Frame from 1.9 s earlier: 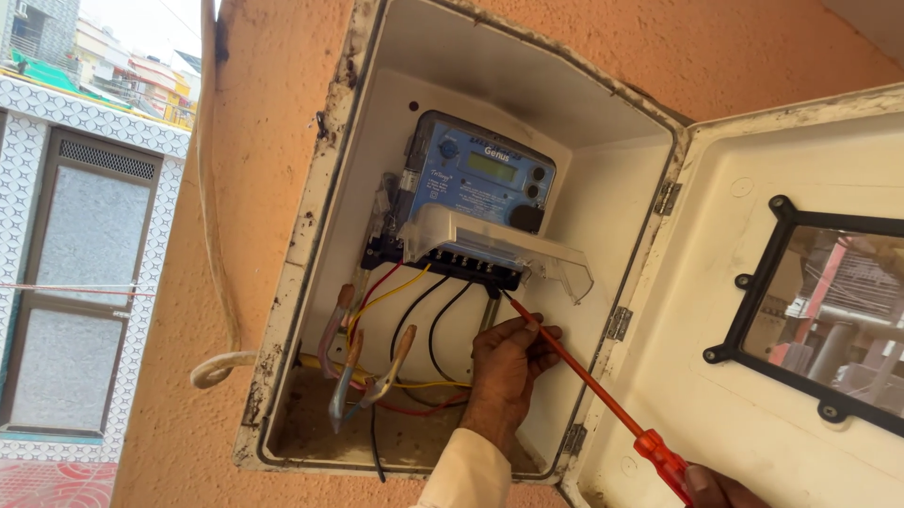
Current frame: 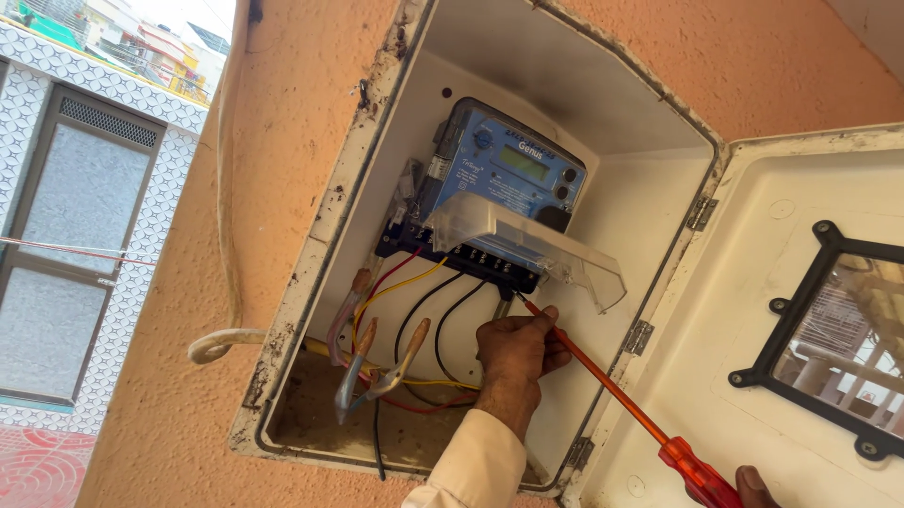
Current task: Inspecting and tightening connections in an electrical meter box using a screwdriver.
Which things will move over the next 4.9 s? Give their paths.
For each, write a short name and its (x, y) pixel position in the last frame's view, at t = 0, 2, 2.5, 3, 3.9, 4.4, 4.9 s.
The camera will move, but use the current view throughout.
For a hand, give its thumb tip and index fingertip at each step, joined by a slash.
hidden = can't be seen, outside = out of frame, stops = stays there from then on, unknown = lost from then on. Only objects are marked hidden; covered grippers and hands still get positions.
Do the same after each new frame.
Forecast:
red-handled screwdriver: (646, 421) hidden hidden (632, 434) (632, 443) (611, 473) (588, 507)
left hand: (552, 310)/(549, 323) (537, 320)/(555, 324) (561, 316)/(566, 328) (554, 322)/(560, 334) (575, 328)/(577, 343) (519, 313)/(520, 302) (514, 319)/(516, 308)

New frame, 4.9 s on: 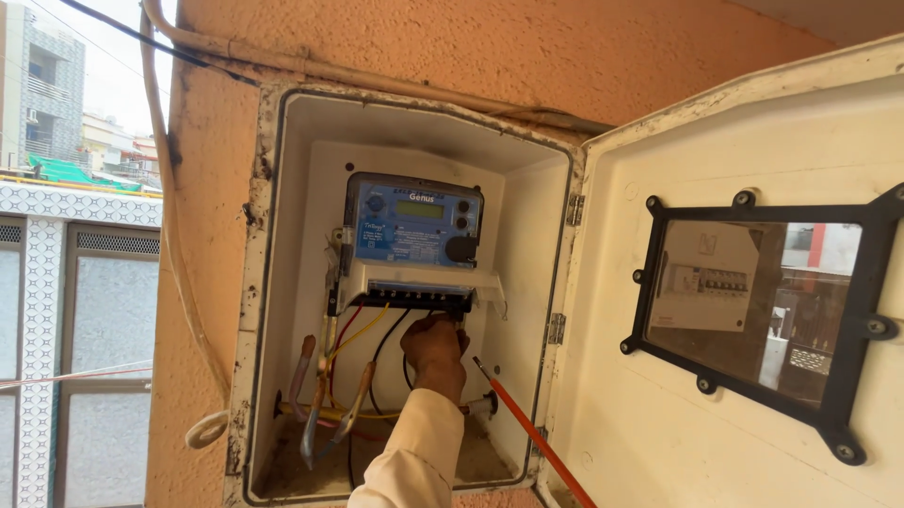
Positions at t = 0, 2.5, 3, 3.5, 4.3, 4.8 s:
red-handled screwdriver: (554, 460) hidden hidden hidden (230, 273) (249, 277)
black wire: (377, 353) (377, 353) (377, 353) (377, 353) (377, 353) (357, 376)
left hand: (455, 323)/(456, 314) (421, 375)/(474, 290) (453, 278)/(452, 266) (524, 497)/(474, 396) (279, 265)/(247, 296) (297, 262)/(267, 285)

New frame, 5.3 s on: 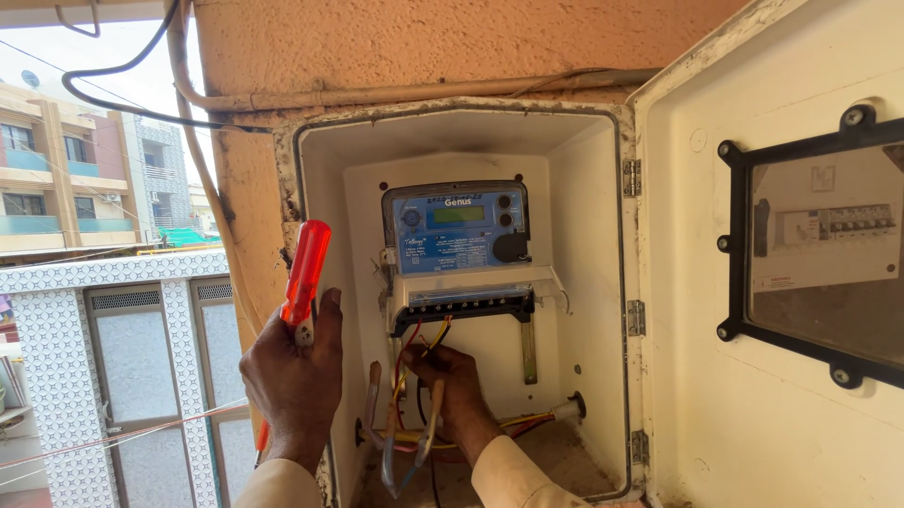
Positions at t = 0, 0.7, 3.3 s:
left hand: (333, 296)/(314, 326) (332, 294)/(314, 322) (318, 255)/(313, 265)

